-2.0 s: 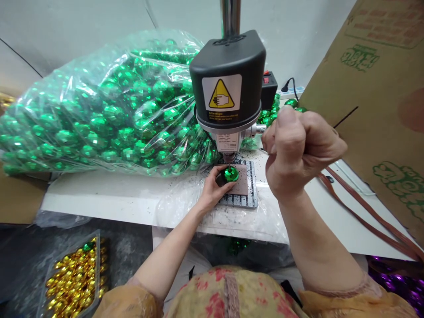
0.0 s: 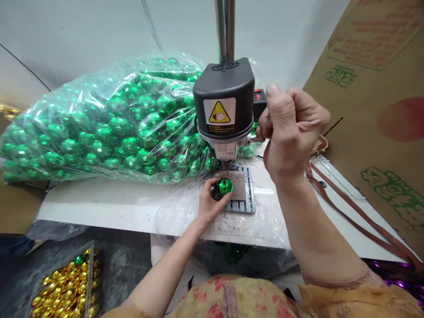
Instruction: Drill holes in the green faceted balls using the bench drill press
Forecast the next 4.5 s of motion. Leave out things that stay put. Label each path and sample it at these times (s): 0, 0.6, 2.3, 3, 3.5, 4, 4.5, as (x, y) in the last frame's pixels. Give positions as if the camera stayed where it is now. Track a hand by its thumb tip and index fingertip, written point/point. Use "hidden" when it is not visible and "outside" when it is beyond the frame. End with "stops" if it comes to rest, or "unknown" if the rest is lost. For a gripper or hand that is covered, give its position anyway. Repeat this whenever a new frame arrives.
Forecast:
drill press feed lever with red knob: (260, 132) (287, 118) (282, 115) (293, 116) (258, 139) (262, 142) (264, 141)
green faceted ball: (225, 186) (242, 254) hidden hidden hidden hidden hidden
green faceted ball: hidden hidden hidden hidden (197, 193) (194, 198) (184, 199)
green faceted ball: hidden hidden hidden hidden (180, 191) (171, 206) hidden
left hand: (231, 195)/(222, 181) (237, 263)/(246, 262) unknown
right hand: (272, 85)/(278, 127) (271, 82)/(278, 126) (272, 77)/(278, 124) (278, 82)/(279, 128) (277, 85)/(273, 129) (282, 82)/(276, 125) (287, 80)/(276, 123)

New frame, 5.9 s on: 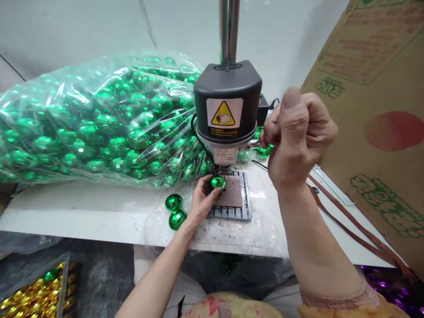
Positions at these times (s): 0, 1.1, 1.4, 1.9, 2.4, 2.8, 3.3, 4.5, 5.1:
drill press feed lever with red knob: (262, 142) (256, 147) (256, 149) (254, 150) (256, 151) (256, 146) (258, 152) (263, 149) (263, 148)
green faceted ball: (218, 184) (225, 186) (225, 186) (225, 187) (225, 186) (225, 187) (231, 265) hidden hidden
green faceted ball: (177, 220) (177, 220) (177, 220) (177, 220) (177, 220) (177, 220) (177, 220) (220, 192) (230, 186)
left hand: (221, 187)/(213, 176) (230, 193)/(223, 178) (230, 193)/(223, 178) (231, 193)/(223, 178) (231, 193)/(223, 178) (231, 192)/(223, 178) (233, 284)/(244, 277) (220, 192)/(214, 179) (230, 192)/(222, 177)
right hand: (292, 92)/(283, 136) (275, 140)/(282, 175) (271, 151)/(284, 180) (265, 163)/(280, 186) (262, 173)/(278, 193) (275, 138)/(282, 173) (286, 115)/(284, 155) (283, 123)/(282, 164) (282, 116)/(283, 159)

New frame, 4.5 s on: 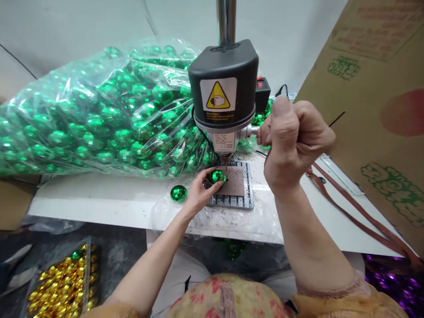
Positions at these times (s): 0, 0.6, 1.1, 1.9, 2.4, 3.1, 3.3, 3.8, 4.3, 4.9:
green faceted ball: (218, 178) (226, 174) (227, 176) (227, 176) (227, 176) (222, 189) (240, 251) hidden hidden hidden
green faceted ball: (178, 193) (178, 193) (178, 193) (178, 193) (178, 193) (178, 193) (178, 193) (180, 194) (203, 183) (224, 173)
left hand: (222, 181)/(216, 169) (232, 181)/(224, 167) (233, 182)/(225, 167) (234, 182)/(226, 167) (233, 182)/(226, 168) (229, 199)/(223, 184) (237, 262)/(251, 257) (187, 197)/(180, 184) (205, 184)/(200, 173) (228, 178)/(219, 163)
right hand: (278, 101)/(278, 146) (277, 94)/(280, 141) (275, 113)/(278, 155) (265, 144)/(279, 173) (262, 153)/(275, 176) (281, 72)/(286, 120) (281, 73)/(285, 120) (285, 74)/(287, 124) (284, 77)/(288, 126) (276, 77)/(288, 127)

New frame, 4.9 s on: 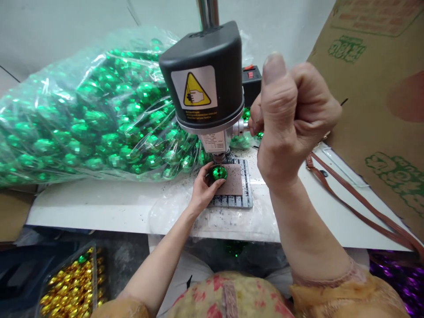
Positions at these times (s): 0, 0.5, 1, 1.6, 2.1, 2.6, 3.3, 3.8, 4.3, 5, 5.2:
drill press feed lever with red knob: (251, 125) (250, 124) (248, 128) (246, 131) (246, 134) (249, 138) (253, 122) (291, 117) (280, 118) (289, 117) (292, 121)
green faceted ball: (219, 173) (223, 174) (220, 175) (219, 176) (218, 176) (218, 176) (246, 261) hidden hidden hidden hidden
green faceted ball: hidden hidden hidden hidden hidden hidden hidden hidden hidden (303, 153) (268, 212)
green faceted ball: hidden hidden hidden hidden hidden hidden hidden hidden hidden (286, 134) (249, 152)
left hand: (225, 177)/(215, 161) (229, 181)/(221, 166) (230, 181)/(221, 166) (230, 182)/(222, 167) (230, 182)/(222, 167) (230, 182)/(221, 167) (244, 265)/(254, 261) (285, 145)/(286, 132) (283, 135)/(278, 122) (301, 164)/(302, 147) (276, 217)/(279, 192)
right hand: (264, 63)/(281, 124) (268, 61)/(278, 124) (264, 123)/(275, 164) (256, 141)/(276, 172) (254, 154)/(272, 178) (252, 159)/(270, 182) (267, 67)/(272, 131) (264, 75)/(278, 132) (255, 73)/(272, 131) (263, 77)/(278, 133) (261, 86)/(277, 136)

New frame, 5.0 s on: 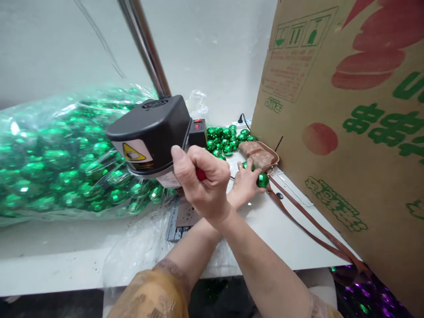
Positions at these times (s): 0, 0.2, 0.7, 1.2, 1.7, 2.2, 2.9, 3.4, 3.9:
drill press feed lever with red knob: (200, 173) (203, 175) (176, 179) (177, 180) (176, 179) (176, 179) (178, 178) (180, 175) (182, 177)
green faceted ball: (262, 180) (235, 243) (156, 234) (165, 223) (172, 219) (179, 210) (188, 207) (194, 206) (194, 207)
green faceted ball: (246, 165) (216, 182) (140, 224) (137, 237) stops
left hand: (262, 190)/(261, 175) (243, 248)/(243, 220) (164, 237)/(157, 219) (173, 231)/(164, 208) (161, 212)/(172, 203) (178, 210)/(177, 198) (191, 209)/(186, 196) (199, 212)/(191, 197) (199, 212)/(191, 198)
right hand: (173, 152)/(199, 182) (175, 156)/(200, 183) (178, 156)/(197, 186) (179, 155)/(199, 184) (179, 155)/(196, 184) (176, 157)/(198, 184) (177, 158)/(198, 186) (177, 141)/(196, 174) (183, 176)/(202, 201)

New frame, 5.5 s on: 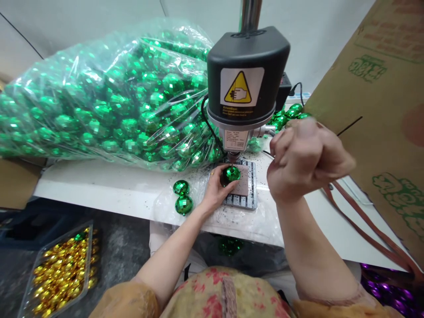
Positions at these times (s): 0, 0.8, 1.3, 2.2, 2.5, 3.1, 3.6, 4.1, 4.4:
drill press feed lever with red knob: (274, 132) (276, 133) (277, 132) (283, 129) (283, 129) (283, 127) (279, 132) (275, 134) (274, 135)
green faceted ball: (184, 205) (182, 210) (191, 208) (230, 170) (230, 170) (234, 173) stops
left hand: (238, 179)/(230, 165) (191, 214)/(185, 206) (197, 207)/(195, 194) (231, 173)/(222, 159) (231, 173)/(221, 156) (238, 182)/(231, 165) stops
right hand: (298, 120)/(294, 163) (328, 73)/(304, 123) (322, 84)/(307, 134) (323, 80)/(301, 135) (322, 79)/(305, 135) (326, 64)/(301, 126) (305, 123)/(297, 164) (292, 142)/(296, 171) (287, 147)/(293, 176)

